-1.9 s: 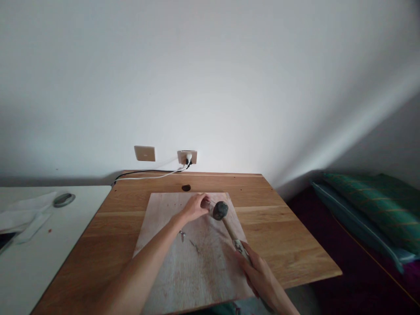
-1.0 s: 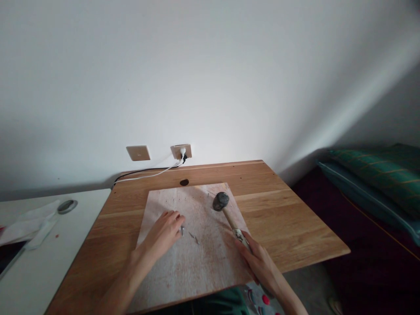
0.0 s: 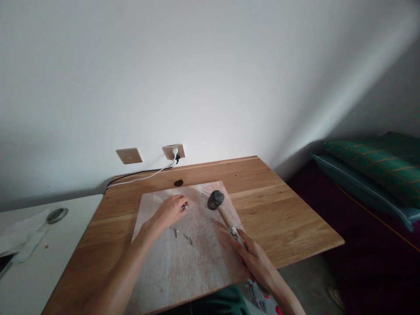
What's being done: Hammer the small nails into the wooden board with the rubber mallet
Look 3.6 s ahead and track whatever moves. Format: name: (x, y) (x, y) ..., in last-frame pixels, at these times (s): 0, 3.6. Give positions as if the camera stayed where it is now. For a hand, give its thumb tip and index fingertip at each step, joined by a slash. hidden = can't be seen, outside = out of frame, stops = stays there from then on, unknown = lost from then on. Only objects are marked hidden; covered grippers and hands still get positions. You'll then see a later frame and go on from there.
small metal nail: (186, 206) (196, 196)
left hand: (182, 208)/(188, 209) (191, 199)/(197, 196)

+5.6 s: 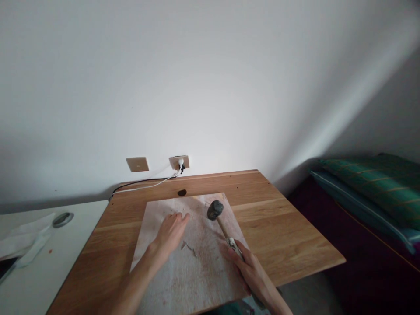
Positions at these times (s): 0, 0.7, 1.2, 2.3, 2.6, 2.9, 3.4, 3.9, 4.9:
rubber mallet with wooden handle: (224, 231) (225, 231) (221, 225) (203, 219) (204, 221) (211, 234) stops
small metal nail: hidden (183, 245) (183, 245) hidden hidden (164, 232) (173, 222) (181, 213) (183, 208)
left hand: (177, 227)/(186, 224) (187, 208)/(192, 207) (187, 209)/(191, 203) (187, 209)/(191, 200) (175, 217)/(182, 208) (158, 238)/(167, 232) (168, 227)/(177, 225) (179, 215)/(185, 211) (180, 210)/(184, 203)
right hand: (229, 246)/(225, 244) (230, 245)/(223, 242) (225, 240)/(221, 238) (205, 234)/(205, 230) (208, 237)/(207, 233) (216, 251)/(215, 247) (217, 249)/(215, 245) stops

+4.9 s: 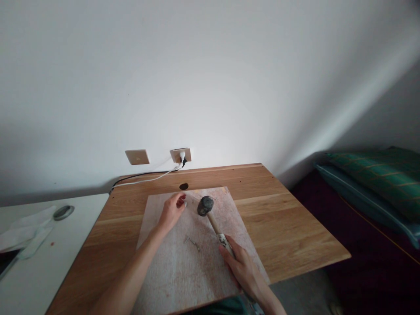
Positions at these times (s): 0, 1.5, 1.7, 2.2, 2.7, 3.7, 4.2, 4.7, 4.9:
rubber mallet with wooden handle: (215, 227) (198, 215) (200, 214) (215, 228) stops
small metal nail: hidden hidden hidden hidden (189, 233) (177, 205) stops
left hand: (182, 204)/(186, 197) (180, 205)/(186, 196) (181, 205)/(186, 196) (184, 221)/(189, 215) (179, 241)/(187, 241) (175, 207)/(179, 206) stops
right hand: (221, 243)/(216, 238) (199, 231)/(199, 229) (201, 228)/(199, 227) (218, 247)/(217, 241) (221, 246)/(219, 241) stops

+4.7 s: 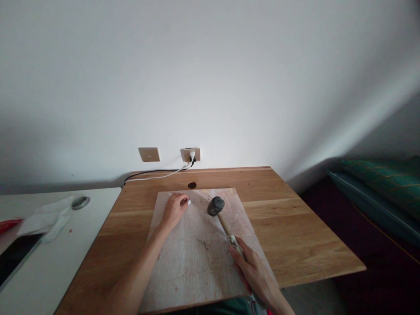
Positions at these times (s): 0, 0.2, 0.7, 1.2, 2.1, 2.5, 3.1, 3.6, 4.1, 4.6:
rubber mallet with wooden handle: (226, 227) (226, 227) (218, 221) (203, 211) (202, 212) (212, 220) (217, 225) stops
small metal nail: hidden hidden hidden hidden hidden hidden (207, 245) (180, 200) stops
left hand: (186, 202)/(190, 201) (186, 202)/(189, 202) (185, 202)/(189, 198) (183, 203)/(186, 195) (183, 203)/(186, 193) (184, 203)/(186, 193) (202, 248)/(205, 250) (179, 200)/(181, 198) (179, 202)/(182, 199) (179, 203)/(184, 201)
right hand: (230, 245)/(228, 239) (231, 246)/(228, 239) (222, 237)/(219, 234) (205, 224)/(203, 223) (205, 225)/(203, 224) (215, 237)/(214, 231) (221, 242)/(219, 242) (222, 243)/(220, 238) stops

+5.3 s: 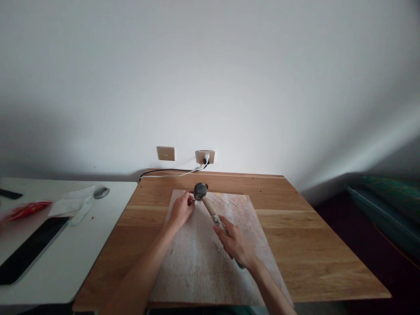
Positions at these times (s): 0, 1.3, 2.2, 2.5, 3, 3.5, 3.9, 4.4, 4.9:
rubber mallet with wooden handle: (212, 212) (210, 213) (237, 232) (236, 232) (235, 231) (235, 231) (234, 232) (205, 209) (205, 210)
small metal nail: (217, 248) (217, 248) (220, 249) (220, 250) (184, 201) (188, 202) stops
left hand: (190, 203)/(195, 195) (189, 203)/(193, 194) (212, 243)/(217, 245) (217, 253)/(215, 257) (183, 200)/(186, 199) (186, 203)/(191, 201) (187, 201)/(190, 197) (185, 202)/(189, 199) (185, 202)/(189, 193)
right hand: (214, 224)/(211, 222) (212, 226)/(209, 226) (242, 250)/(238, 246) (242, 249)/(238, 244) (243, 248)/(240, 243) (241, 248)/(239, 243) (242, 250)/(237, 244) (207, 223)/(204, 222) (207, 223)/(205, 222)

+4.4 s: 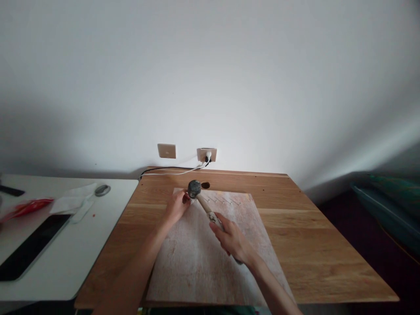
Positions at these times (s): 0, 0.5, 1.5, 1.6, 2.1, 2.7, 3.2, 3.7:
rubber mallet with wooden handle: (207, 208) (207, 209) (205, 211) (208, 211) (249, 247) (231, 245) stops
left hand: (187, 201)/(191, 197) (187, 201)/(191, 191) (186, 200)/(190, 192) (186, 200)/(190, 191) (189, 201)/(192, 193) (181, 205)/(180, 206) (166, 215)/(167, 216) (166, 215)/(166, 218)
right hand: (210, 223)/(207, 221) (210, 223)/(207, 221) (207, 223)/(208, 226) (208, 223)/(209, 226) (245, 267)/(234, 255) (264, 275)/(255, 269) (277, 256)/(269, 254) (276, 256)/(269, 254)

